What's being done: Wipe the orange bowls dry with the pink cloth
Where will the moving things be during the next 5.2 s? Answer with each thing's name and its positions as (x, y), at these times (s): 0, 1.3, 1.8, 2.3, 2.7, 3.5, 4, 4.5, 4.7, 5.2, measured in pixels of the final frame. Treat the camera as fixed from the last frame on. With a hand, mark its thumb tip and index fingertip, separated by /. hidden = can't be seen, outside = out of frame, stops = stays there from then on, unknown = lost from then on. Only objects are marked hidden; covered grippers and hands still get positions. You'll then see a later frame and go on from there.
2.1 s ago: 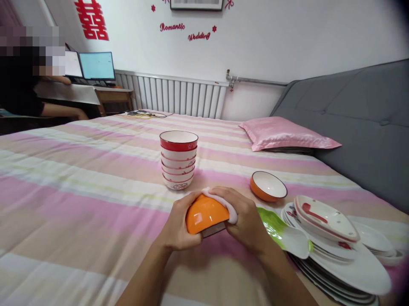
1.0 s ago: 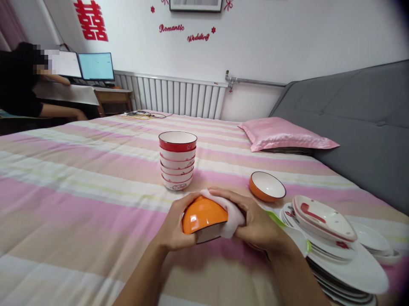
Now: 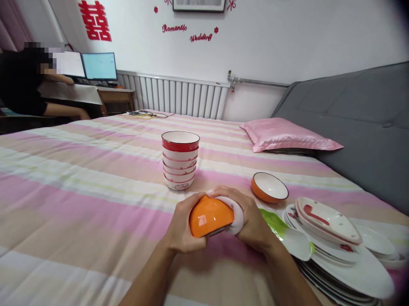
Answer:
orange bowl with white interior: (210, 217) (204, 207) (201, 205) (207, 210) (211, 212) (213, 214) (195, 203) (199, 196) (210, 206) (213, 224)
pink cloth: (235, 214) (226, 218) (218, 223) (234, 199) (237, 211) (244, 217) (223, 216) (221, 213) (236, 204) (235, 205)
left hand: (204, 232)/(212, 199) (186, 215)/(191, 190) (184, 215)/(189, 192) (204, 206)/(201, 185) (202, 222)/(207, 192) (203, 229)/(208, 193) (174, 205)/(183, 184) unknown
right hand: (219, 222)/(211, 197) (216, 202)/(222, 207) (208, 208)/(209, 206) (224, 201)/(219, 188) (223, 217)/(215, 192) (225, 226)/(218, 198) (208, 211)/(210, 193) (211, 203)/(218, 205) (225, 196)/(226, 188) (228, 215)/(215, 190)

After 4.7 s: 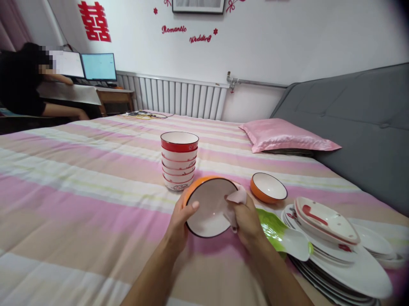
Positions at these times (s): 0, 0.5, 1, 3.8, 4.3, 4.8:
orange bowl with white interior: (209, 207) (212, 225) (214, 222) (206, 203) (204, 211) (205, 212)
pink cloth: (235, 205) (234, 205) (239, 216) (233, 207) (214, 209) (203, 207)
left hand: (197, 200)/(202, 185) (203, 220)/(214, 197) (204, 229)/(216, 197) (200, 192)/(201, 202) (202, 193)/(209, 205) (201, 198)/(205, 201)
right hand: (224, 197)/(225, 189) (227, 216)/(214, 191) (222, 228)/(216, 199) (228, 188)/(225, 193) (200, 224)/(204, 190) (189, 219)/(192, 194)

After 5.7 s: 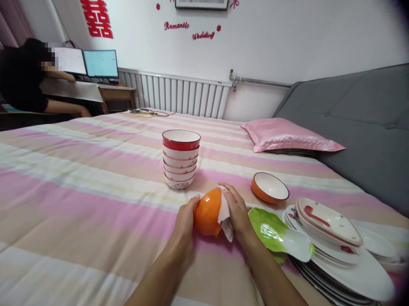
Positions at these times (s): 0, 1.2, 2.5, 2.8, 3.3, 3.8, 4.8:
orange bowl with white interior: (208, 212) hidden (202, 211) (203, 209) (200, 207) stops
pink cloth: (225, 212) (202, 208) (221, 211) (220, 215) (217, 211) (215, 208) (217, 207)
left hand: (200, 195)/(204, 205) (196, 199)/(201, 198) (192, 195)/(194, 199) (192, 196)/(194, 200) (190, 197)/(193, 198) (186, 196)/(191, 198) (186, 196)/(191, 198)
right hand: (224, 189)/(218, 185) (194, 221)/(188, 200) (215, 197)/(221, 178) (213, 197)/(224, 181) (222, 205)/(219, 186) (224, 200)/(223, 189) (218, 197)/(216, 186)

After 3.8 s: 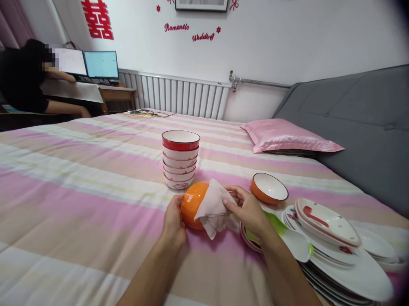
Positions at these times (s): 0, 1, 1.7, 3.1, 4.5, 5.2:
orange bowl with white interior: (196, 206) (198, 207) (202, 206) (199, 215) hidden (205, 215)
pink cloth: (215, 208) (216, 207) (229, 201) (204, 194) (211, 193) (223, 217)
left hand: (186, 196)/(190, 198) (186, 197)/(191, 198) (188, 196)/(192, 197) (195, 197)/(197, 200) (189, 193)/(195, 198) (188, 193)/(202, 200)
right hand: (224, 200)/(222, 189) (217, 197)/(215, 187) (227, 196)/(228, 183) (201, 208)/(197, 191) (192, 218)/(184, 205) (221, 190)/(213, 186)

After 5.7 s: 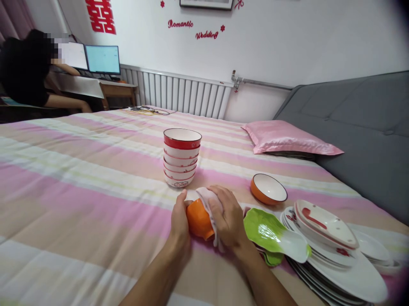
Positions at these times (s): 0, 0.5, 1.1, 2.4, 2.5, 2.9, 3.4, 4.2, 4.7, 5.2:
orange bowl with white interior: (201, 218) (205, 216) (214, 216) (214, 216) (211, 218) (205, 221) (210, 216) (208, 219) (206, 221) (228, 217)
pink cloth: (212, 209) (215, 210) (229, 216) (227, 215) (222, 214) (209, 198) (221, 198) (204, 198) (210, 196) (248, 215)
left hand: (189, 190)/(193, 207) (196, 192)/(201, 203) (214, 213)/(211, 215) (221, 228)/(219, 229) (218, 222)/(218, 221) (216, 220)/(217, 212) (207, 243)/(202, 237) unknown
right hand: (212, 200)/(207, 189) (213, 197)/(209, 191) (227, 188)/(217, 188) (225, 189)/(213, 184) (221, 192)/(208, 186) (206, 203)/(195, 196) (213, 195)/(220, 179) (194, 221)/(182, 202) (209, 211)/(196, 193) (240, 182)/(227, 177)

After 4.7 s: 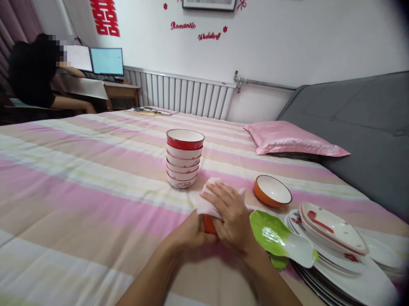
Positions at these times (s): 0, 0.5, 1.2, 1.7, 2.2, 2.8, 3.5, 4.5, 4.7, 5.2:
orange bowl with white interior: (210, 223) (232, 218) (204, 201) (202, 204) (208, 212) (215, 222) (200, 222) (221, 229) (215, 228) (203, 244)
pink cloth: (214, 197) (253, 217) (217, 204) (216, 199) (217, 201) (219, 203) (208, 217) (237, 222) (234, 229) (235, 262)
left hand: (219, 240)/(221, 232) (235, 261)/(237, 246) (200, 196)/(213, 187) (206, 207)/(223, 203) unknown
right hand: (213, 212)/(201, 194) (245, 183)/(232, 178) (219, 215)/(217, 191) (213, 212)/(207, 192) (216, 210)/(209, 194) (218, 205)/(214, 189) (202, 213)/(199, 195) (228, 191)/(216, 198) (226, 192)/(226, 208) (211, 222)/(221, 230)

